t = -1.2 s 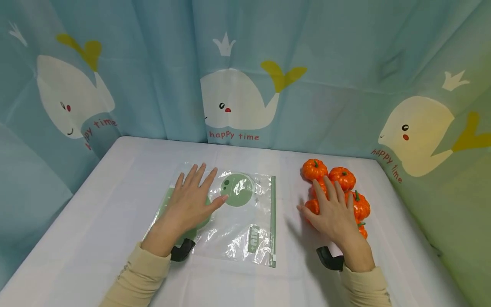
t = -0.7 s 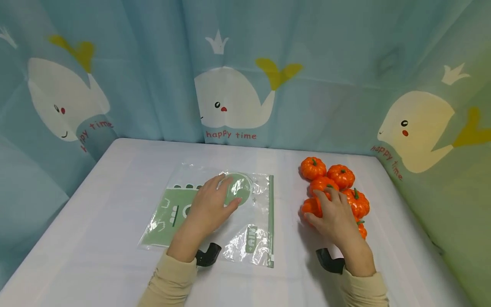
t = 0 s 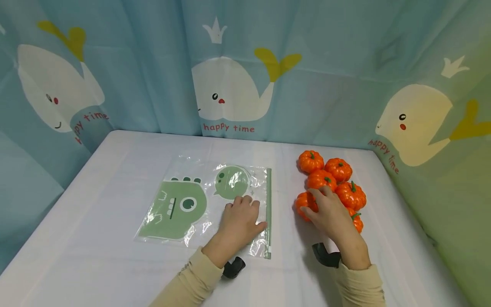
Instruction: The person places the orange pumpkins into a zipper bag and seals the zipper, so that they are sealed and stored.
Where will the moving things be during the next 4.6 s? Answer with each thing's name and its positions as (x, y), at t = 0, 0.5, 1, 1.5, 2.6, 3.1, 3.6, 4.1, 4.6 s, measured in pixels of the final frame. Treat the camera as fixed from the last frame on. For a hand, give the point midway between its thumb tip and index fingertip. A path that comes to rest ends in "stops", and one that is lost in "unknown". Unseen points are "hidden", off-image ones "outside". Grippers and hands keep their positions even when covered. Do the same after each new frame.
clear zipper bag with green dinosaur print: (209, 207) (209, 207) (209, 206) (208, 205) (211, 198) (214, 192) stops
small orange toy pumpkin: (308, 206) (308, 206) (307, 205) (295, 201) (274, 208) (272, 207) (269, 209) (273, 205) (266, 202)
left hand: (261, 218) (266, 219) (260, 219) (257, 216) (254, 205) (255, 204) (251, 189) (254, 189) (255, 192)
right hand: (306, 201) (304, 203) (305, 204) (293, 201) (271, 209) (268, 209) (266, 212) (272, 208) (263, 205)

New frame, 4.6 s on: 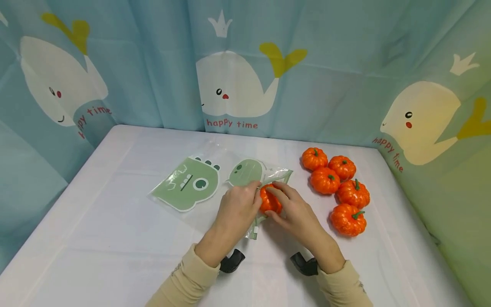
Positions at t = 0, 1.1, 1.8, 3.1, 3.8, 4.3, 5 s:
small orange toy pumpkin: (270, 199) (266, 200) (266, 195) (249, 180) stops
small orange toy pumpkin: (348, 219) (348, 219) (348, 219) (348, 219) (348, 219) (346, 219) (339, 215)
right hand: (266, 202) (269, 207) (272, 211) (279, 202) (328, 199) (337, 206) (330, 210)

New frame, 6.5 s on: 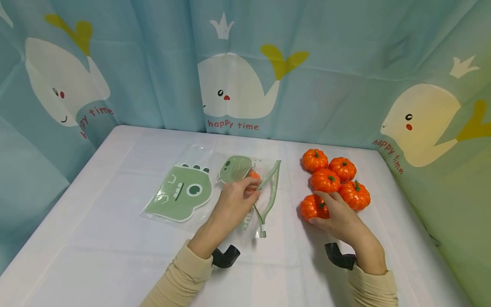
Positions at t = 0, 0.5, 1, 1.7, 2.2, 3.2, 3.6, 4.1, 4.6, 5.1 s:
small orange toy pumpkin: (315, 208) (308, 208) (301, 208) (286, 201) (277, 197) (271, 197) (269, 198) (268, 198) (259, 190) (254, 187)
right hand: (312, 207) (308, 207) (302, 208) (288, 201) (279, 198) (276, 198) (275, 198) (272, 213) (262, 211) (264, 209)

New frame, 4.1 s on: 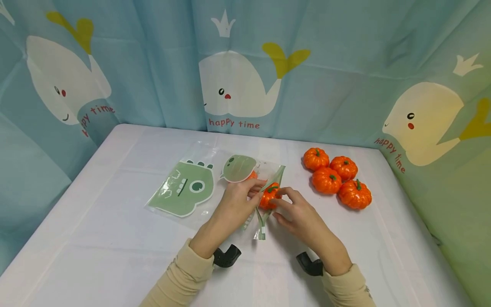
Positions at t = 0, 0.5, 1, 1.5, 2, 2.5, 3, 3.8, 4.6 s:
small orange toy pumpkin: (269, 197) (260, 188) (255, 186) stops
right hand: (273, 211) (263, 209) (265, 208) (268, 209) (275, 207) (299, 195) (326, 189) (345, 186) (349, 190)

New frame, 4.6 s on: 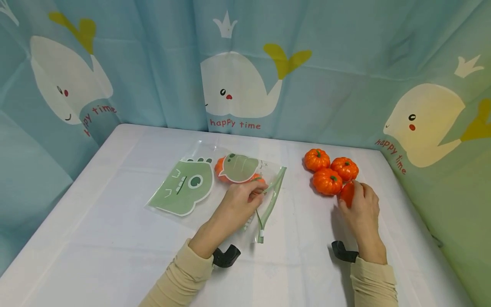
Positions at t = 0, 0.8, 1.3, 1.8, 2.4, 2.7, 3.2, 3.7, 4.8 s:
small orange toy pumpkin: (354, 195) (353, 201) (354, 203) (353, 204) (350, 200) (343, 198) (324, 195) (301, 197) (278, 204)
right hand: (349, 190) (347, 197) (349, 200) (349, 201) (343, 197) (338, 195) (319, 194) (296, 198) (278, 205)

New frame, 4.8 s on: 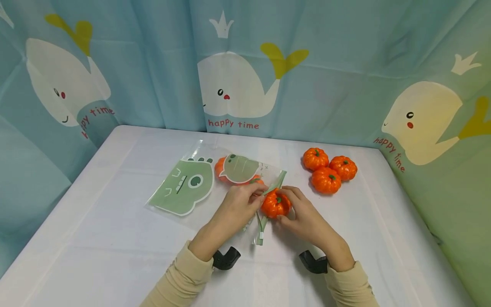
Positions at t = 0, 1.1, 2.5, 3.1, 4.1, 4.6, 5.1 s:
small orange toy pumpkin: (276, 204) (270, 198) (261, 195) (253, 185) stops
right hand: (277, 205) (272, 201) (270, 212) (263, 213) (283, 202) (320, 182) (321, 183)

